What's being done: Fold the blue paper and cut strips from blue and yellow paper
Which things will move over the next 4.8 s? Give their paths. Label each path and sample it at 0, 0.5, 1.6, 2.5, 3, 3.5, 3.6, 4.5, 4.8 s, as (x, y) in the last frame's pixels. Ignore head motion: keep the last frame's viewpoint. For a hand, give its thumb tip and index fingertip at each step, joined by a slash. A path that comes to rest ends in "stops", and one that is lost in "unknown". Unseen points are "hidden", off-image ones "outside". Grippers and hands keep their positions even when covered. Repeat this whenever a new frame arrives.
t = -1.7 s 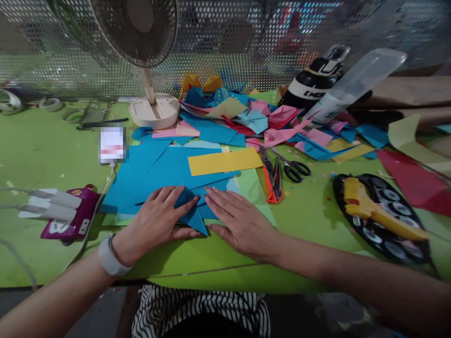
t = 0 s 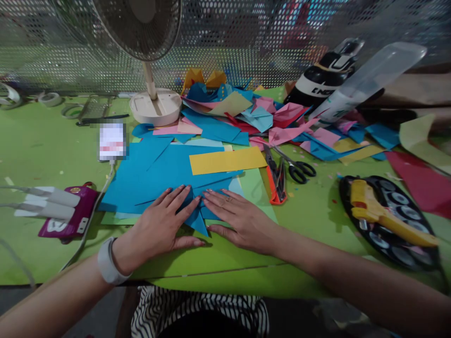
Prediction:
folded blue paper: (196, 203) (196, 203) (197, 202) (197, 201) (199, 202) (203, 202) stops
left hand: (201, 248)/(199, 199) (202, 248)/(199, 200) (202, 248)/(200, 199) (205, 249)/(200, 199) (201, 198)/(185, 202) (217, 213)/(194, 221) (213, 215)/(190, 222) (209, 211)/(190, 222) (210, 213)/(191, 223)
right hand: (210, 230)/(200, 203) (209, 229)/(201, 202) (208, 228)/(200, 200) (210, 236)/(204, 199) (214, 238)/(208, 199) (213, 238)/(208, 198) (213, 238)/(208, 199) (213, 211)/(233, 208) (223, 211)/(238, 207)

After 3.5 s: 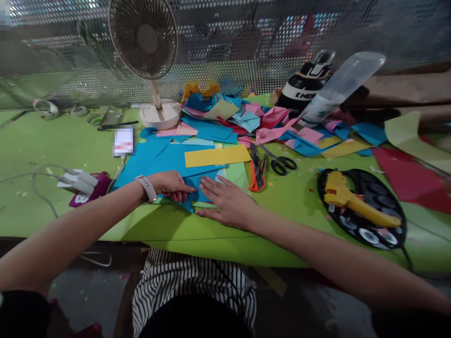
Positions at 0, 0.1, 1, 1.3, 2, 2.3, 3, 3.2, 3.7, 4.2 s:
folded blue paper: (192, 188) (192, 189) (193, 186) (192, 187) (181, 188) (180, 187) (185, 186) stops
left hand: (202, 195)/(184, 202) (198, 197)/(181, 203) (196, 194)/(180, 202) (196, 195)/(181, 203) (174, 197)/(182, 183) (173, 195)/(180, 179) (182, 216)/(185, 195) (181, 215)/(184, 190) (178, 221)/(186, 190) (179, 221)/(185, 190)
right hand: (198, 215)/(198, 186) (198, 215)/(198, 187) (199, 194)/(216, 193) (207, 194)/(221, 192) (188, 202)/(182, 201) (183, 189)/(183, 184) (194, 187)/(191, 187) (197, 192)/(194, 188) stops

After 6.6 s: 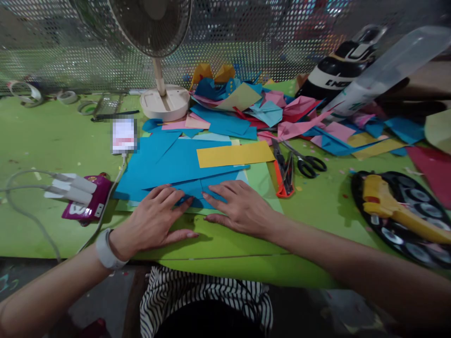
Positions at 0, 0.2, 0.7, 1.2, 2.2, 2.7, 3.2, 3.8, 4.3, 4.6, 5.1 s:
folded blue paper: (198, 191) (197, 190) (195, 189) (195, 190) (198, 192) (195, 195) (195, 192) (192, 190) (202, 199) (206, 199) (210, 198)
left hand: (193, 237)/(192, 202) (188, 237)/(189, 202) (187, 236)/(189, 202) (187, 235)/(190, 202) (199, 205)/(177, 214) (186, 210)/(163, 218) (188, 188)/(185, 185) (191, 181)/(191, 174) (198, 196)/(195, 182) (202, 205)/(208, 188) (208, 206)/(211, 185)
right hand: (207, 219)/(204, 196) (208, 215)/(205, 196) (192, 202)/(209, 199) (199, 205)/(215, 198) (200, 210)/(217, 201) (202, 208)/(219, 201) (212, 196)/(211, 188) (225, 189)/(211, 188) (230, 183)/(219, 183) (229, 186)/(219, 185) (224, 190)/(218, 187)

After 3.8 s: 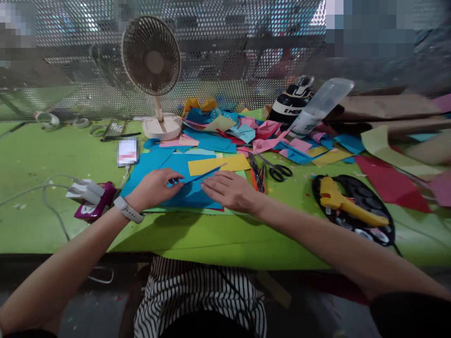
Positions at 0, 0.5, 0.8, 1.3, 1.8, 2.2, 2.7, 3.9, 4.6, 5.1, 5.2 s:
folded blue paper: (185, 192) (193, 200) (197, 202) (200, 200) stops
left hand: (184, 185)/(184, 181) (189, 196)/(188, 187) (193, 206)/(198, 192) (198, 207)/(201, 191) (198, 206)/(201, 190) (198, 205)/(198, 197) (197, 208)/(203, 191) stops
right hand: (210, 191)/(200, 191) (215, 187)/(207, 187) (215, 190)/(207, 190) (210, 193)/(207, 192) (205, 185)/(209, 187) (205, 183)/(208, 186) (205, 183)/(208, 185) (208, 183)/(210, 185) (205, 183)/(211, 183) (204, 192)/(212, 188) (206, 190)/(213, 186)

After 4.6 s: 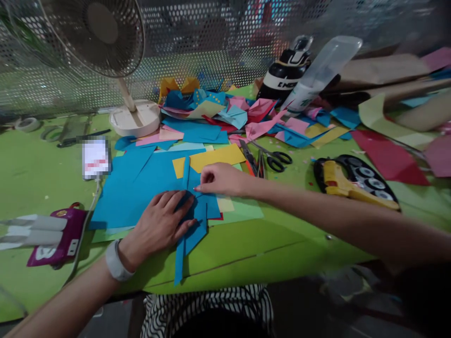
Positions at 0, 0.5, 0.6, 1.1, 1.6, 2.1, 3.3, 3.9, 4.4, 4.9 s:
left hand: (194, 223)/(195, 201) (194, 222)/(194, 200) (194, 222)/(194, 200) (193, 222)/(194, 200) (210, 201)/(186, 207) (206, 203)/(184, 208) (183, 227)/(186, 206) (184, 232)/(186, 211) (188, 239)/(186, 213) (188, 239)/(185, 212)
right hand: (196, 190)/(203, 188) (196, 200)/(205, 194) (198, 197)/(206, 191) (199, 202)/(210, 193) (200, 201)/(212, 195) (201, 203)/(214, 196) (195, 225)/(206, 211) (197, 216)/(198, 204) (194, 208)/(195, 200) (201, 212)/(198, 213)

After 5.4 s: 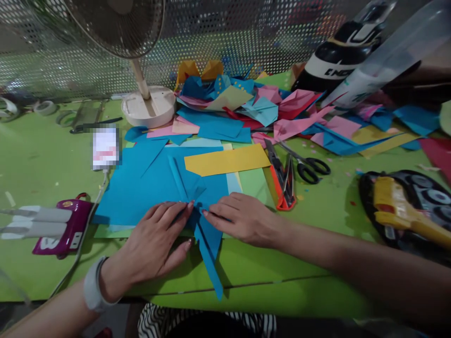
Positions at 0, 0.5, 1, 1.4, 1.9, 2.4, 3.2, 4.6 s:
left hand: (194, 244)/(196, 206) (208, 258)/(202, 204) (211, 261)/(203, 205) (209, 259)/(202, 205) (210, 256)/(203, 206) (210, 257)/(203, 206) (209, 255)/(202, 205) (196, 206)/(180, 218)
right hand: (215, 217)/(208, 215) (217, 214)/(210, 211) (218, 218)/(213, 209) (214, 229)/(206, 211) (216, 229)/(208, 213) (201, 210)/(219, 216) (204, 216)/(222, 216) (207, 212)/(222, 216)

